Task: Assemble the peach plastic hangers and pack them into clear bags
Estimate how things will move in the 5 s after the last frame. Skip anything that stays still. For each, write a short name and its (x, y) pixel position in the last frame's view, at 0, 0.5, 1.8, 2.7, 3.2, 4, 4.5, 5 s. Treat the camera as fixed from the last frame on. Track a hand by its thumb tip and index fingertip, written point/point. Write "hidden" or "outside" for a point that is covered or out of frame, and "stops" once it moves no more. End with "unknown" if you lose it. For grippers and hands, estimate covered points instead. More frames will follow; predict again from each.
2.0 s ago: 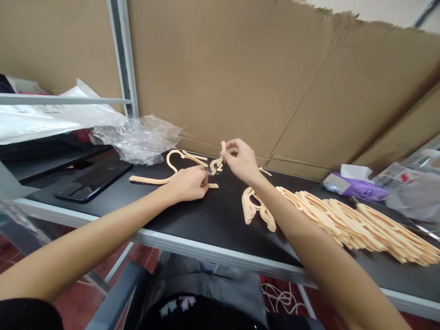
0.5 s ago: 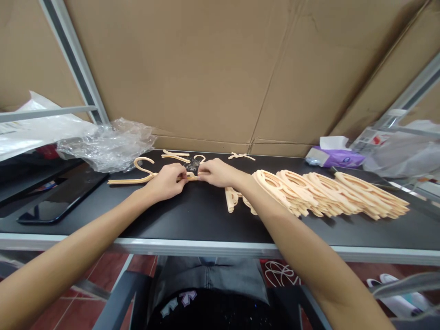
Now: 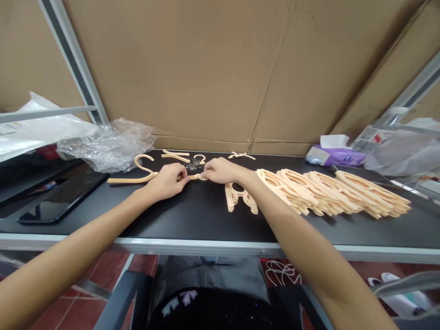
peach notched hanger end piece: (203, 177) (201, 174) (204, 180) (206, 181) (202, 180) (196, 181) (193, 181) (198, 176)
right hand: (203, 175)/(208, 181) (199, 174)/(209, 179) (199, 178)/(213, 178) (199, 180)/(213, 181) (199, 178)/(203, 180) (200, 179)/(201, 183) (197, 179)/(197, 184) (199, 173)/(196, 175)

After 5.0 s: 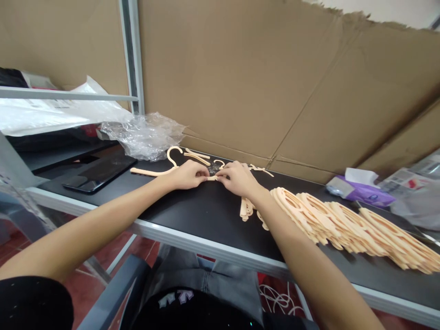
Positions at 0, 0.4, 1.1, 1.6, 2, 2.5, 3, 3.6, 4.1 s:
peach folding hanger: (176, 170) (177, 171) (183, 176) (187, 180) (189, 179) (190, 177) (196, 176) (216, 177) (221, 175)
peach notched hanger end piece: (219, 179) (225, 179) (232, 181) (237, 183) (242, 185) (238, 185) (243, 185) (258, 183) (267, 180)
peach notched hanger end piece: (262, 170) (262, 170) (253, 168) (244, 171) (235, 159) (206, 148) (194, 148) (194, 154) (196, 164)
right hand: (219, 177)/(215, 178) (234, 167)/(227, 168) (259, 171)/(255, 169) (247, 172)/(244, 171) (237, 162)/(238, 161) (199, 152)/(205, 159) (192, 178)/(186, 179) (198, 175)/(193, 176) (198, 174)/(198, 175)

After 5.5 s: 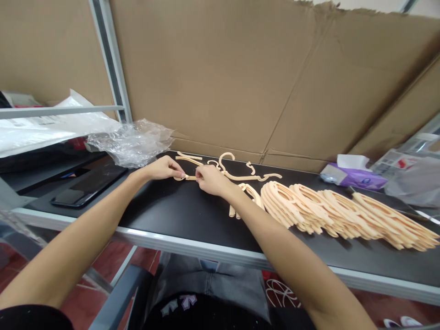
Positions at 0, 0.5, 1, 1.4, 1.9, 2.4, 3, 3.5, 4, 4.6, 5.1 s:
peach folding hanger: (225, 174) (227, 177) (227, 176) (227, 176) (227, 176) (227, 175) (227, 176) (227, 177) (227, 176) (225, 173) (212, 160)
peach notched hanger end piece: (271, 176) (277, 181) (275, 179) (274, 178) (274, 177) (274, 176) (273, 183) (276, 181) (276, 179) (274, 178) (253, 172)
left hand: (184, 177)/(184, 178) (187, 176)/(186, 178) (186, 178)/(185, 180) (185, 177)/(185, 178) (186, 178)/(188, 178) (185, 179)/(188, 176) (184, 177)/(187, 177) (185, 177)/(185, 181) (184, 178)/(185, 181) (184, 175)/(185, 177) (175, 164)/(176, 165)
right hand: (200, 179)/(197, 181) (203, 178)/(198, 182) (199, 178)/(192, 181) (196, 178)/(191, 180) (196, 178)/(190, 180) (196, 177)/(190, 180) (197, 178)/(191, 181) (196, 177)/(191, 182) (197, 177)/(191, 182) (194, 176)/(189, 179) (202, 165)/(198, 166)

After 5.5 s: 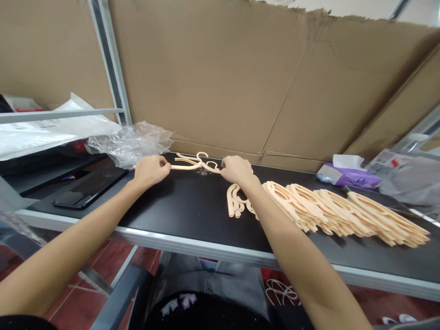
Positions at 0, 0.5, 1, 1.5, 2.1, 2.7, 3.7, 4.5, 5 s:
peach folding hanger: (202, 164) (200, 156) (200, 160) (207, 165) (208, 162) (206, 164) (199, 176) (192, 182) (192, 182)
left hand: (167, 165)/(167, 167) (165, 161)/(164, 164) (164, 161)/(163, 164) (168, 172)/(174, 170) (170, 174)/(177, 172) (188, 178)/(182, 178) (174, 177)/(183, 177) (189, 179)/(188, 178) (187, 179)/(192, 177)
right hand: (226, 169)/(222, 168) (230, 169)/(231, 166) (223, 172)/(222, 164) (231, 172)/(225, 169) (229, 170)/(227, 167) (230, 169)/(227, 165) (224, 173)/(216, 171) (206, 188)/(196, 178) (205, 176)/(197, 174)

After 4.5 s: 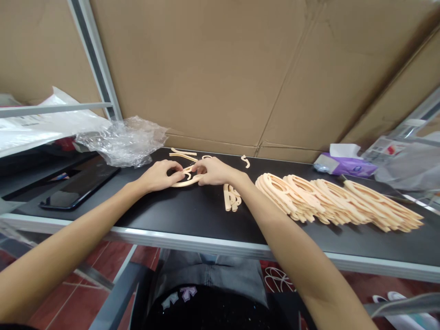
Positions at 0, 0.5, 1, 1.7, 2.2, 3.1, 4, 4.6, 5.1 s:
peach folding hanger: (187, 178) (188, 177) (187, 178) (188, 178) (190, 175) (240, 163) (253, 173) (251, 180) (244, 186)
left hand: (184, 175)/(183, 174) (182, 174)/(188, 172) (181, 175)/(188, 173) (185, 174)/(187, 174) (183, 168)/(186, 166) (219, 193)/(223, 192) (238, 218)/(230, 204) (244, 215)/(232, 208) (243, 215)/(233, 208)
right hand: (202, 183)/(191, 174) (200, 171)/(193, 169) (193, 173)/(191, 177) (192, 186)/(192, 177) (191, 184)/(192, 170) (241, 168)/(250, 161) (246, 177)/(260, 174) (243, 182)/(260, 181) (240, 189)/(252, 191)

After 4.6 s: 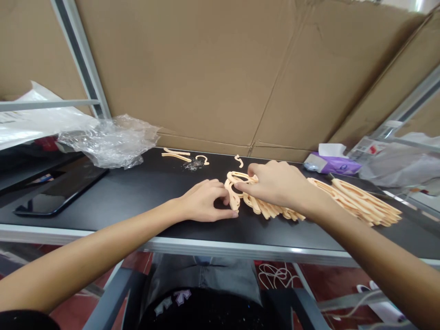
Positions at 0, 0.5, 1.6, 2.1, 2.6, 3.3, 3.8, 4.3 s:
peach folding hanger: (244, 181) (238, 187) (235, 188) (228, 194) stops
peach hanger hook: (203, 159) (203, 159) (203, 159) (203, 159) (199, 161) (200, 157) (192, 166) (186, 157)
peach hanger arm strip: (177, 156) (177, 156) (177, 156) (177, 158) (178, 159) (181, 168) (193, 183) (193, 183)
left hand: (238, 216)/(226, 209) (237, 215)/(227, 209) (225, 211)/(224, 207) (170, 160)/(174, 157) (175, 164)/(181, 157) (179, 171)/(184, 169) (194, 165)/(194, 172) (194, 171)/(193, 172)
right hand: (237, 182)/(253, 181) (234, 189)/(245, 191) (239, 176)/(242, 182) (231, 155)/(230, 156) (208, 167)/(206, 168) (206, 161)/(208, 163) (198, 169)/(199, 172) (192, 170)/(193, 172)

